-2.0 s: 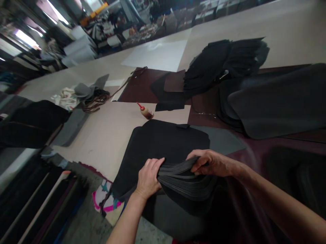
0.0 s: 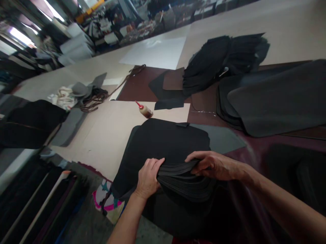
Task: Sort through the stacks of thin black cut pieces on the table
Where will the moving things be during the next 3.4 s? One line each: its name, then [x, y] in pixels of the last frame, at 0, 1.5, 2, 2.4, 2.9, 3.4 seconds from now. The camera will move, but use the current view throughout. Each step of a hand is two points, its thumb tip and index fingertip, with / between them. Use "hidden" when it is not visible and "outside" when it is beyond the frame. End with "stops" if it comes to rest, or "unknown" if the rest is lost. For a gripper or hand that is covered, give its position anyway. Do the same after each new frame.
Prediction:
stack of black rounded rectangular pieces: [167, 156] [166, 158] [164, 158] [162, 159] [165, 163] [155, 162]
left hand: [164, 172]/[164, 159] [165, 173]/[165, 159] [169, 187]/[162, 160] [171, 183]/[162, 157] [168, 169]/[167, 163] [164, 186]/[162, 173]
right hand: [199, 174]/[193, 177] [200, 171]/[193, 176] [192, 159]/[189, 164] [194, 162]/[190, 166] [192, 171]/[183, 161] [176, 167]/[170, 165]

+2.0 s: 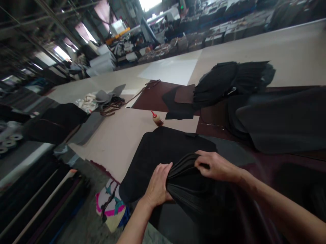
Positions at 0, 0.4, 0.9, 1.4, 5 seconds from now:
stack of black rounded rectangular pieces: [174, 163] [172, 164] [173, 169] [166, 166] [105, 143]
left hand: [177, 192]/[172, 165] [179, 188]/[172, 162] [177, 174]/[175, 169] [173, 190]/[172, 177] [80, 159]/[81, 154]
right hand: [201, 166]/[198, 171] [203, 169]/[199, 173] [200, 179]/[192, 168] [185, 173]/[179, 171] unknown

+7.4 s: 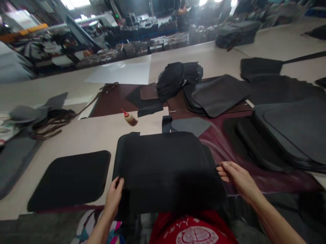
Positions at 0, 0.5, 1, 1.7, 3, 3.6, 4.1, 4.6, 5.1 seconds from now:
stack of black rounded rectangular pieces: [168, 171] [167, 173] [164, 172] [162, 171] [177, 181] [181, 151] [183, 159] [184, 167] [183, 189]
left hand: [122, 179]/[120, 177] [116, 168]/[123, 169] [127, 161]/[128, 162] [130, 162]/[126, 157] [138, 189]/[129, 183] [177, 153]/[175, 144] unknown
right hand: [220, 164]/[219, 165] [212, 164]/[210, 169] [196, 154]/[201, 156] [186, 147]/[189, 142] [221, 184]/[220, 178] unknown

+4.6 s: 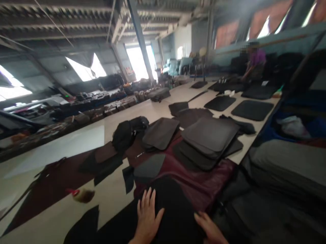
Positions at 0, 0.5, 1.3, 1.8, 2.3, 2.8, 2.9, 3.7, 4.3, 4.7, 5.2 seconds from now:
stack of black rounded rectangular pieces: [153, 217] outside outside outside [138, 236] [141, 231] [141, 231] [144, 228] stops
left hand: [158, 210]/[154, 194] outside/[175, 232] outside/[159, 238] outside/[157, 232] outside/[156, 232] outside/[147, 230] outside/[149, 230] outside/[154, 229] outside/[154, 229] outside/[155, 229] outside/[155, 227]

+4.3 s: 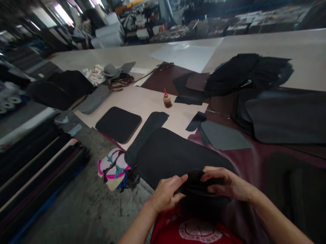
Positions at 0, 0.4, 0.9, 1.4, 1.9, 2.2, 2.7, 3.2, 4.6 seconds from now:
left hand: [185, 195]/[187, 177] [185, 195]/[188, 178] [186, 194]/[189, 177] [185, 194]/[188, 177] [185, 194]/[188, 173] [184, 194]/[188, 173] [184, 195]/[187, 172] [184, 194]/[187, 170] [184, 195]/[186, 169]
right hand: [209, 191]/[204, 186] [206, 178]/[205, 184] [211, 186]/[203, 185] [208, 176]/[202, 181] [215, 187]/[206, 187] [214, 187]/[206, 186] [209, 177]/[206, 181] [213, 187]/[206, 188] [207, 175]/[205, 178]

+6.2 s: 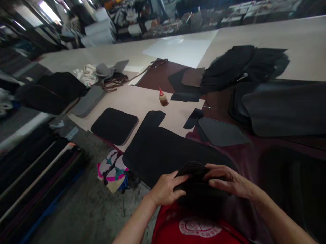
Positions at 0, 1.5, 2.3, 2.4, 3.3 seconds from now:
left hand: [185, 193]/[189, 176] [182, 191]/[195, 186] [182, 190]/[185, 193] [180, 189]/[184, 191] [179, 184]/[185, 180]
right hand: [210, 183]/[204, 181] [205, 172]/[209, 180] [206, 166]/[212, 174] [208, 165]/[213, 172] [207, 167]/[208, 170]

